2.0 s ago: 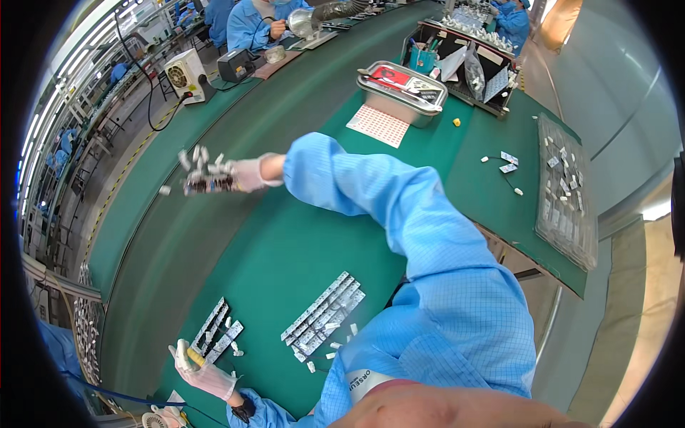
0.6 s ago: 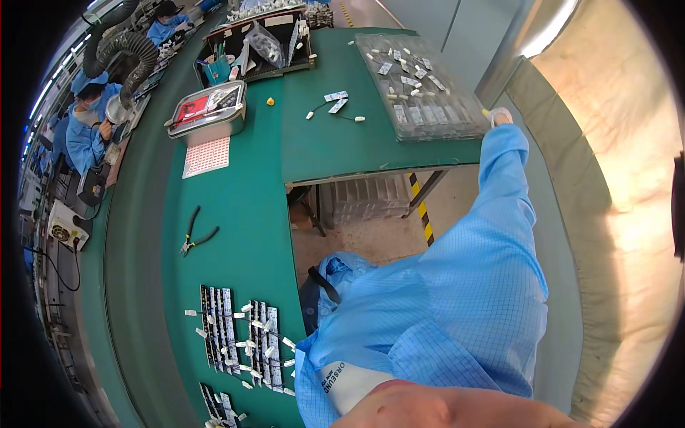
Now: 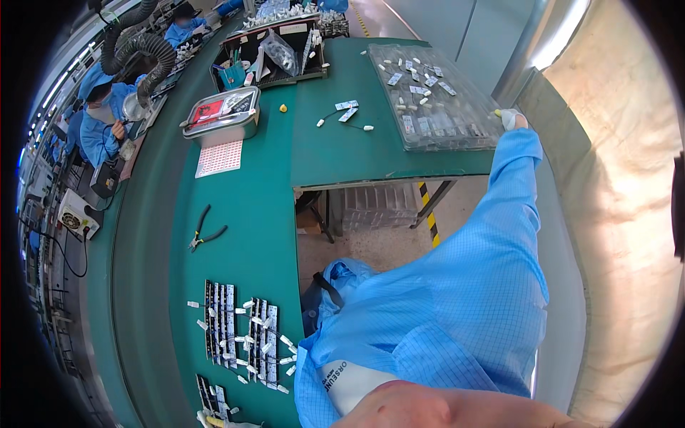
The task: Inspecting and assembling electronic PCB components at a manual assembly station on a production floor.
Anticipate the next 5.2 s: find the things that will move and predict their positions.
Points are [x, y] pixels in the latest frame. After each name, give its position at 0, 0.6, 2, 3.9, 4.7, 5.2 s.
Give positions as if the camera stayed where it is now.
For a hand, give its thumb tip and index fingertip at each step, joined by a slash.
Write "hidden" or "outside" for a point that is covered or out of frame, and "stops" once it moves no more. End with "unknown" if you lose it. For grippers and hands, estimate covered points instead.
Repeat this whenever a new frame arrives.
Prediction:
clear plastic tray with small circuit boards: [433, 94] [420, 56] [273, 18] [419, 87] [422, 97] [377, 104]
left hand: [205, 419]/[201, 414] [202, 414]/[194, 407] [209, 416]/[202, 411] [206, 419]/[202, 415] [207, 419]/[203, 415] [220, 416]/[204, 409]
right hand: [498, 115]/[502, 118] [485, 73]/[481, 73] [337, 27]/[332, 29] [484, 116]/[487, 110] [492, 109]/[496, 107] [343, 64]/[328, 59]

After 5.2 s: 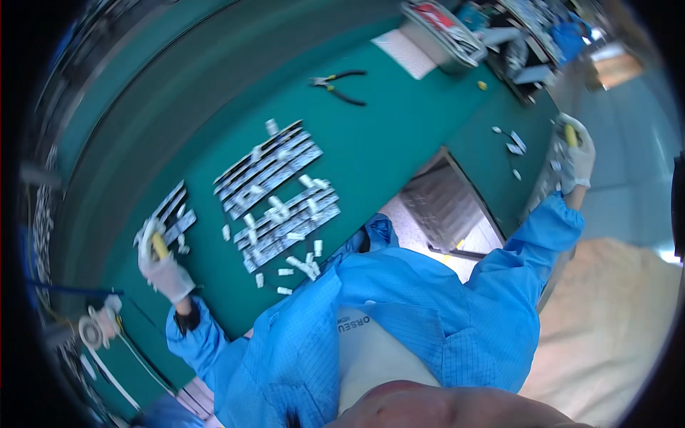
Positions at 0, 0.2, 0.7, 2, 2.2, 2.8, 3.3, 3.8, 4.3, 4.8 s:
long LED circuit strip with white connectors: [258, 151] [258, 151] [217, 129] [224, 171] [222, 174] [220, 175] [224, 175] [226, 173] [217, 174] [211, 171]
left hand: [159, 242]/[152, 222] [164, 248]/[156, 231] [162, 230]/[173, 206] [199, 231]/[172, 201] [195, 228]/[168, 202] [181, 233]/[161, 204] [172, 233]/[156, 206] [165, 207]/[163, 194] [169, 225]/[151, 206] [175, 212]/[155, 197]
right hand: [565, 134]/[562, 118] [372, 85]/[352, 74] [266, 116]/[256, 113] [271, 95]/[267, 95] [269, 99]/[266, 96] [269, 108]/[263, 99] [270, 120]/[258, 108] [265, 126]/[248, 118] [261, 114]/[252, 108] [262, 117]/[254, 112]

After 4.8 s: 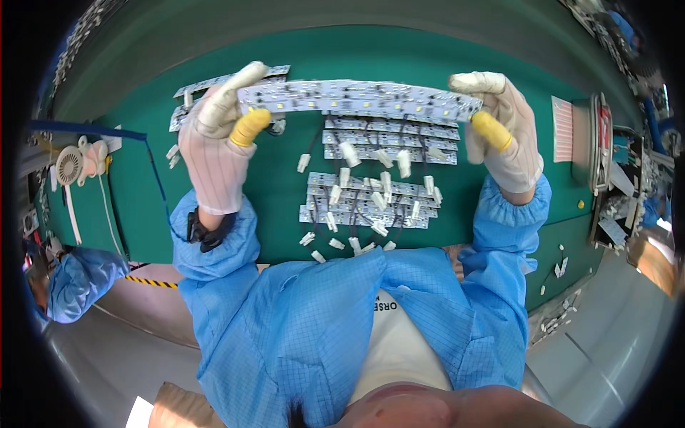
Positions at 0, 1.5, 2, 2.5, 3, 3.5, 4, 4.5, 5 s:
long LED circuit strip with white connectors: [360, 97] [363, 103] [367, 98] [368, 96] [228, 63] hidden hidden hidden hidden
small bunch of LED circuit strips: [223, 91] [223, 91] [223, 91] [223, 91] [223, 91] [180, 65] outside [186, 5] [186, 5]
long LED circuit strip with white connectors: hidden [383, 117] [383, 117] [383, 117] [383, 117] [383, 117] [383, 117] [383, 117] [380, 162]
left hand: [276, 113]/[255, 68] [261, 149]/[268, 83] [256, 95]/[266, 71] [249, 99]/[273, 73] [173, 66]/[181, 55] [173, 86]/[157, 68] outside [276, 163]/[272, 97] [291, 202]/[266, 108]
right hand: [482, 116]/[458, 83] [467, 88]/[444, 72] [476, 103]/[456, 109] [474, 88]/[447, 101] [460, 109]/[435, 74] [469, 102]/[440, 78] [444, 110]/[438, 88] [447, 123]/[452, 96] [473, 183]/[474, 150]

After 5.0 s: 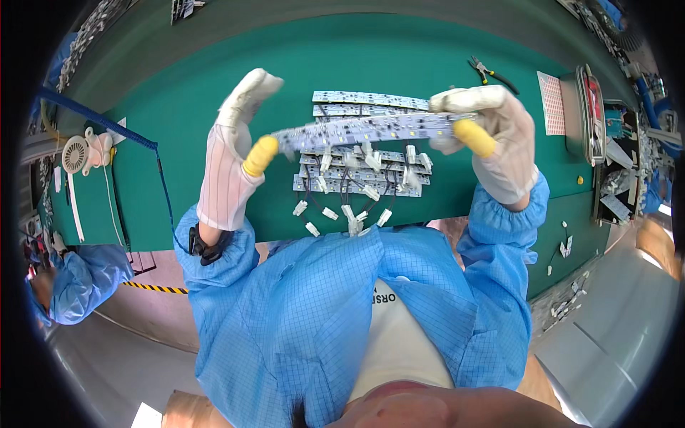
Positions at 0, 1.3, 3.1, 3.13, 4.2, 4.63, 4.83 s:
long LED circuit strip with white connectors: [369, 129] [359, 130] [354, 127] [352, 128] [326, 116] [338, 125] [334, 111]
left hand: [280, 146]/[263, 76] [264, 192]/[250, 127] [262, 186]/[249, 124] [259, 186]/[246, 123] [231, 149]/[212, 109] [255, 204]/[233, 126] [244, 143]/[223, 102]
right hand: [454, 127]/[452, 99] [476, 103]/[451, 83] [462, 107]/[446, 83] [462, 108]/[444, 84] [445, 110]/[421, 77] [450, 92]/[423, 76] [447, 108]/[423, 80]

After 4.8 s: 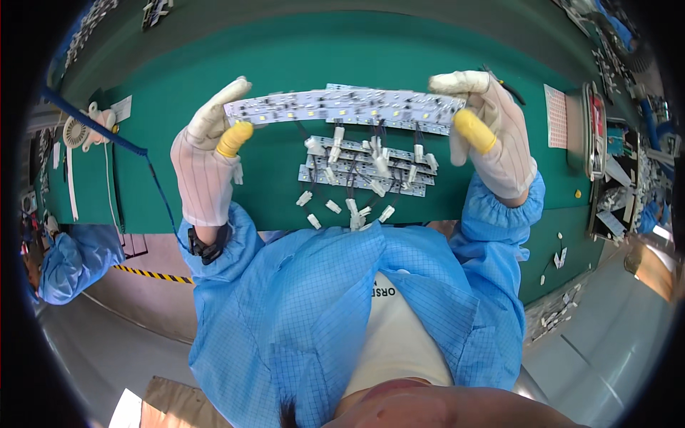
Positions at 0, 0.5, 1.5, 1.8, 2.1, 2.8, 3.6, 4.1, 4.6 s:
long LED circuit strip with white connectors: [346, 105] [340, 113] [347, 107] [336, 116] [336, 105] [346, 103] [330, 109] [347, 125] [370, 114]
left hand: [256, 127]/[236, 85] [244, 168]/[251, 106] [232, 115]/[229, 85] [239, 194]/[258, 96] [238, 131]/[261, 101] [209, 124]/[256, 102] [210, 118]/[264, 106] [215, 135]/[283, 113] [321, 139]/[331, 111]
right hand: [462, 110]/[439, 82] [479, 102]/[439, 77] [461, 130]/[433, 85] [458, 89]/[432, 70] [451, 93]/[436, 86] [457, 81]/[431, 98] [451, 92]/[427, 103] [459, 94]/[438, 106] [500, 105]/[504, 81]

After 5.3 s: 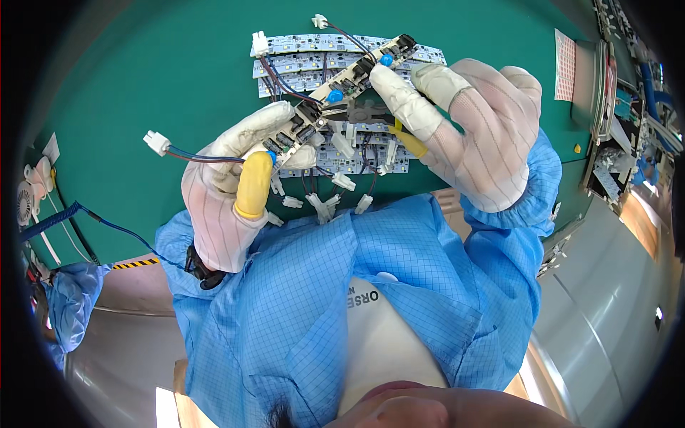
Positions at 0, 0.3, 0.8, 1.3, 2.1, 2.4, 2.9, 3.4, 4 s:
long LED circuit strip with white connectors: [334, 97] [336, 100] [334, 102] [339, 104] [340, 105] [333, 97] [338, 75] [312, 72] [324, 107]
black and yellow side cutters: [370, 114] [374, 119] [374, 123] [375, 125] [387, 127] [500, 79] [528, 65] [546, 83] [546, 83]
left hand: [281, 158]/[284, 113] [280, 164]/[281, 116] [285, 169]/[289, 124] [291, 175]/[291, 128] [286, 170]/[290, 128] [269, 155]/[266, 112] [194, 198]/[198, 114] [186, 187]/[182, 106] [194, 195]/[205, 131]
right hand: [427, 123]/[391, 84] [436, 143]/[412, 97] [419, 105]/[398, 52] [419, 95]/[400, 44] [421, 148]/[406, 95] [500, 100]/[512, 69] [521, 71]/[537, 44] [565, 125]/[565, 87] [496, 100]/[448, 61]

